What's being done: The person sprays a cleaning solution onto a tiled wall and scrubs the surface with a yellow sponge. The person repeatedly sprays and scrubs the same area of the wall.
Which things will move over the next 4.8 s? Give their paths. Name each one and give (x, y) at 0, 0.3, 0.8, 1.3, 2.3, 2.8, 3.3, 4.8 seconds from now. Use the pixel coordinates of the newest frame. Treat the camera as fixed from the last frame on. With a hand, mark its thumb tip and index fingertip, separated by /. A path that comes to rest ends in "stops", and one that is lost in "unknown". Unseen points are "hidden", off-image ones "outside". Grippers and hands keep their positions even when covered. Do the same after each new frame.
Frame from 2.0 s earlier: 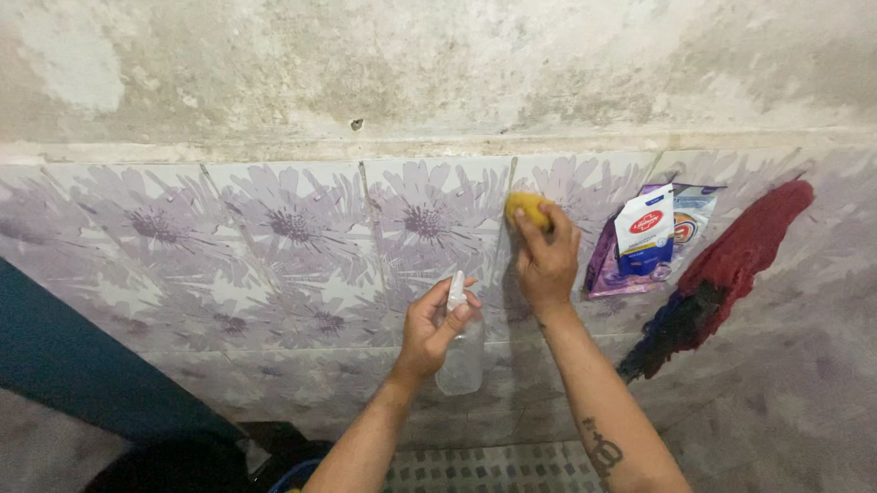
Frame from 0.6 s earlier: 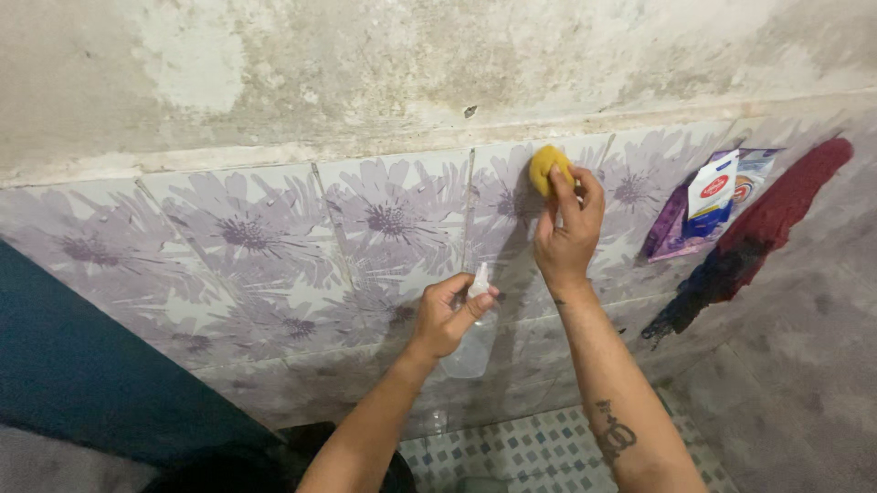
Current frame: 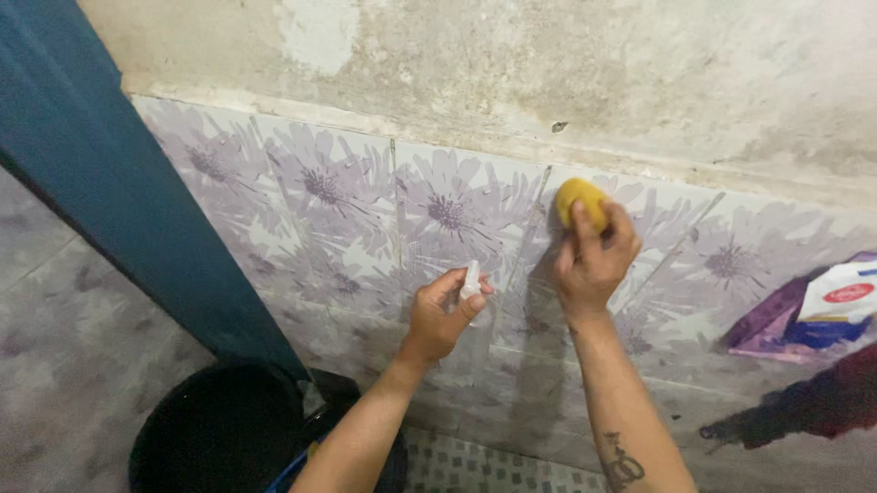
yellow sponge: (581, 204) (493, 251) (507, 205) (546, 190) (526, 234) (514, 252) (575, 254) (656, 212)
clear plastic spray bottle: (466, 322) (480, 326) (461, 329) (423, 327) (459, 337) (486, 340) (531, 354) (558, 360)
left hand: (481, 298)/(483, 278) (499, 299)/(502, 289) (475, 300)/(478, 280) (431, 297)/(439, 271) (471, 308)/(478, 276) (498, 310)/(502, 279) (547, 325)/(547, 292) (572, 337)/(569, 303)
right hand: (576, 232)/(578, 206) (495, 279)/(490, 261) (511, 234)/(503, 207) (532, 216)/(544, 191) (531, 256)/(524, 234) (509, 277)/(503, 254) (583, 278)/(574, 256) (651, 249)/(652, 228)

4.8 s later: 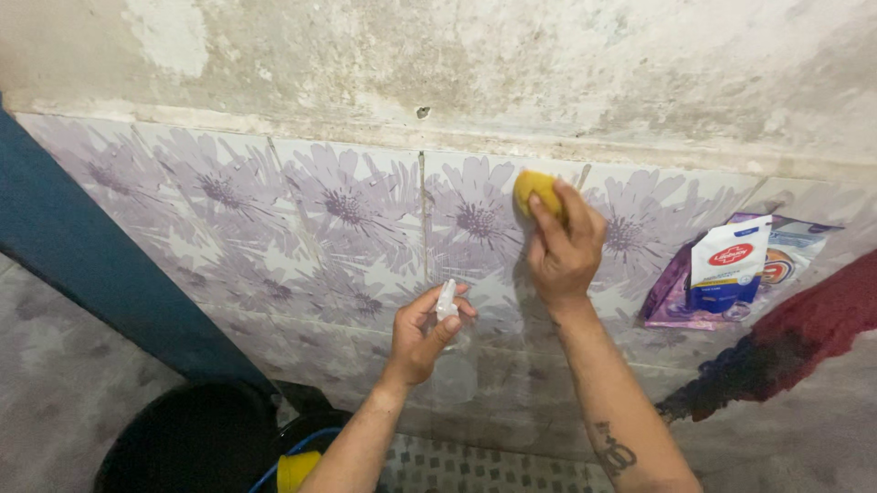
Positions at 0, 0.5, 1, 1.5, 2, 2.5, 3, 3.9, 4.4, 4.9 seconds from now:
yellow sponge: (539, 193) (513, 253) (513, 261) (481, 278) (497, 248) (540, 192) (497, 267) (526, 205) (518, 210) (479, 247)
clear plastic spray bottle: (451, 345) (441, 350) (453, 348) (448, 351) (450, 354) (448, 357) (451, 352) (460, 350) (460, 355) (440, 330)
left hand: (459, 321)/(464, 289) (449, 318)/(454, 287) (468, 319)/(473, 299) (462, 320)/(467, 295) (460, 320)/(465, 290) (461, 323)/(468, 299) (458, 319)/(465, 292) (466, 316)/(472, 286) (466, 320)/(473, 290) (449, 291)/(455, 279)
right hand: (542, 229)/(533, 209) (518, 276)/(502, 257) (522, 280)/(504, 262) (497, 301)/(474, 281) (510, 274)/(488, 254) (545, 229)/(535, 204) (510, 296)/(486, 274) (531, 235)/(519, 211) (526, 242)/(511, 216) (493, 269)/(474, 251)

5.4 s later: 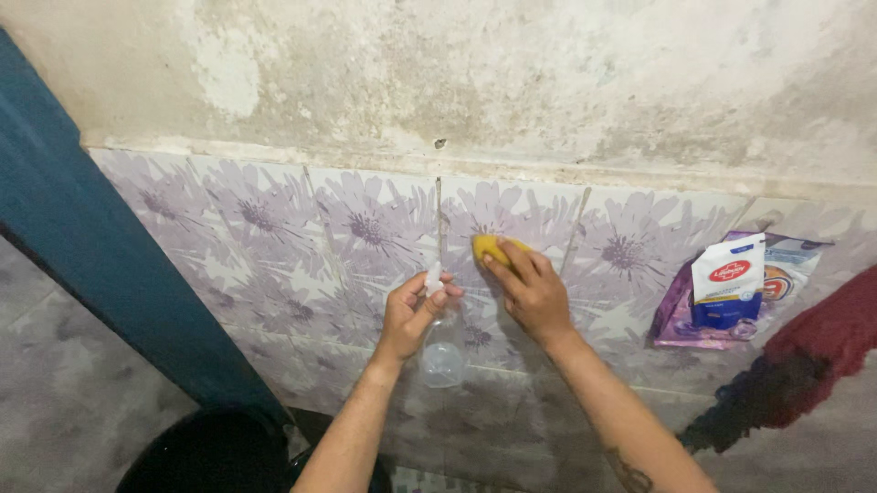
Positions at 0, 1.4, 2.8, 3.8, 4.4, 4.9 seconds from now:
yellow sponge: (496, 249) (511, 225) (514, 213) (521, 224) (529, 230) (526, 233)
clear plastic spray bottle: (441, 334) (457, 336) (450, 333) (454, 324) (461, 319) (464, 323)
left hand: (444, 295)/(451, 280) (456, 295)/(463, 274) (451, 287)/(459, 267) (456, 280)/(463, 270) (459, 278)/(467, 257) (459, 279)/(467, 258)
right hand: (507, 274)/(487, 254) (518, 256)/(506, 234) (519, 250)/(510, 225) (527, 260)/(515, 237) stops

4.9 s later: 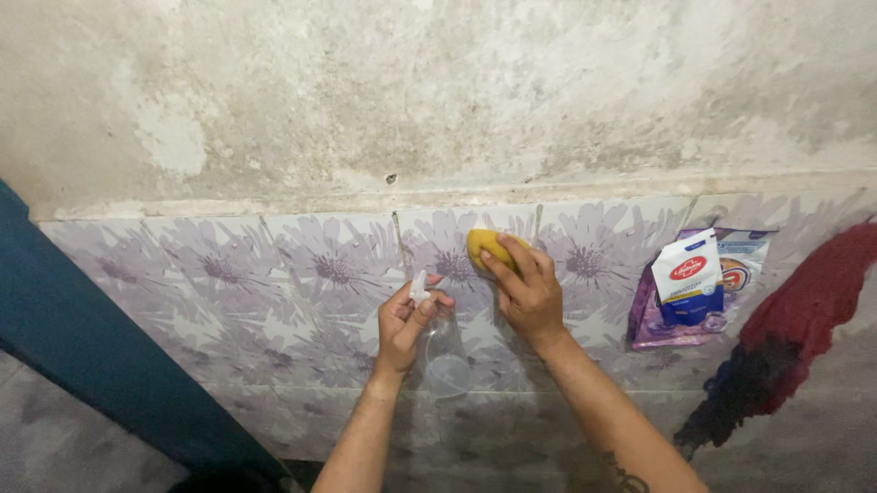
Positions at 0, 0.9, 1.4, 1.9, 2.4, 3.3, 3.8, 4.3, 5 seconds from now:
yellow sponge: (491, 249) (473, 264) (462, 294) (444, 296) (431, 269) (395, 238) (354, 232) (368, 291) (374, 297)
clear plastic spray bottle: (441, 344) (444, 349) (439, 355) (424, 350) (417, 362) (367, 366) (309, 373) (286, 383) (295, 399)
left hand: (431, 301)/(437, 279) (433, 302)/(443, 283) (427, 307)/(437, 291) (416, 311)/(424, 291) (400, 315)/(408, 298) (344, 319)/(358, 299) (313, 335)/(321, 334) (300, 347)/(307, 342) (310, 369)/(319, 353)
right hand: (500, 273)/(484, 253) (482, 290)/(465, 270) (476, 315)/(455, 295) (451, 319)/(436, 303) (449, 294)/(421, 275) (406, 268)/(388, 249) (371, 266)/(347, 247) (384, 309)/(361, 296) (389, 313)/(366, 305)

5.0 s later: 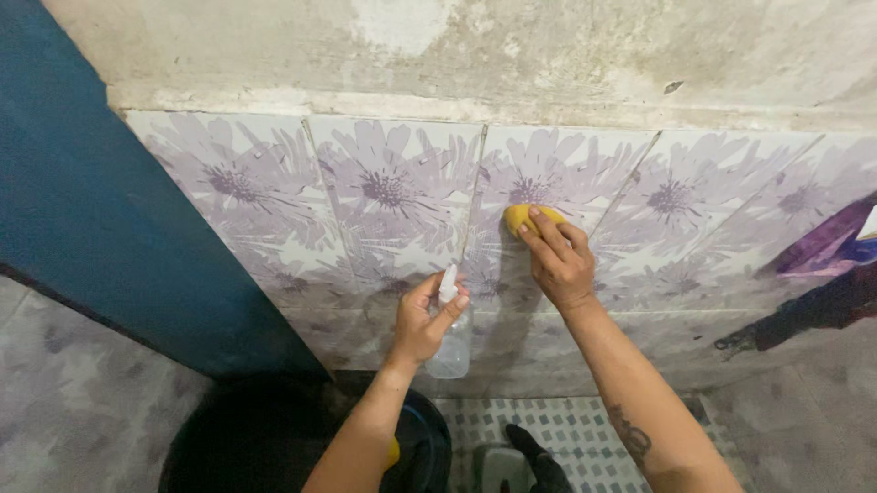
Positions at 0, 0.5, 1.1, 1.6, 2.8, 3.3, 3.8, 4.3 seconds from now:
yellow sponge: (529, 219) (537, 217) (534, 227) (572, 186) (697, 219) (624, 214) (663, 166) (664, 159)
clear plastic spray bottle: (448, 330) (433, 333) (462, 323) (533, 308) (673, 294) (650, 294) (599, 307) (562, 312)
left hand: (465, 299)/(463, 281) (449, 299)/(446, 293) (479, 287)/(474, 261) (545, 271)/(537, 265) (688, 252)/(675, 225) (659, 254)/(646, 228) (604, 268)/(589, 241) (559, 267)/(546, 242)
right hand: (543, 238)/(525, 229) (542, 233)/(529, 225) (536, 244)/(527, 234) (572, 209)/(567, 192) (690, 231)/(706, 213) (631, 243)/(632, 222) (652, 192)/(674, 165) (642, 189)/(671, 163)

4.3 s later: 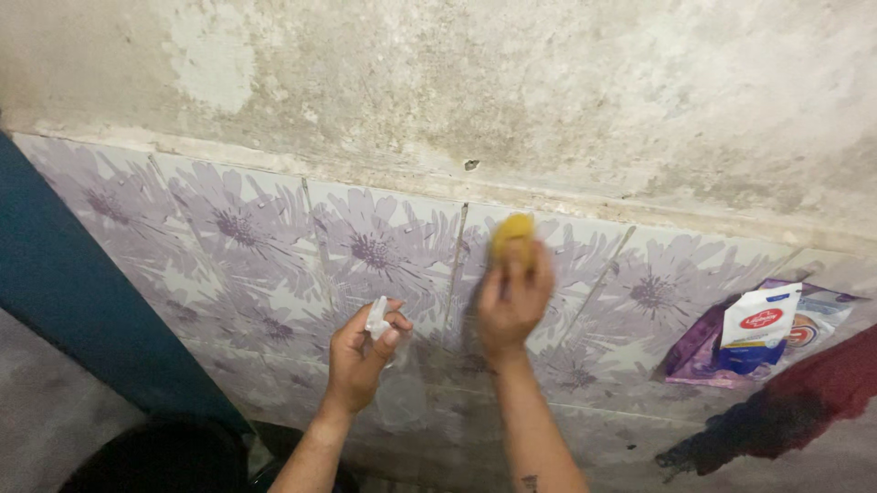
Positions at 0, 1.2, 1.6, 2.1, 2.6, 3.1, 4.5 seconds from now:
yellow sponge: (513, 238) (607, 319) (643, 305) (716, 270) (627, 356) (680, 294) (581, 360)
clear plastic spray bottle: (395, 375) (511, 394) (533, 403) (533, 406) (538, 414) (549, 414) (357, 422)
left hand: (394, 328)/(399, 303) (527, 361)/(530, 336) (548, 366)/(553, 340) (547, 373)/(549, 345) (550, 380)/(553, 354) (558, 383)/(563, 358) (362, 383)/(379, 359)
right hand: (499, 265)/(512, 242) (602, 337)/(602, 316) (635, 329)/(635, 308) (699, 301)/(707, 276) (622, 372)/(621, 355) (658, 319)/(682, 301) (566, 365)/(598, 361)

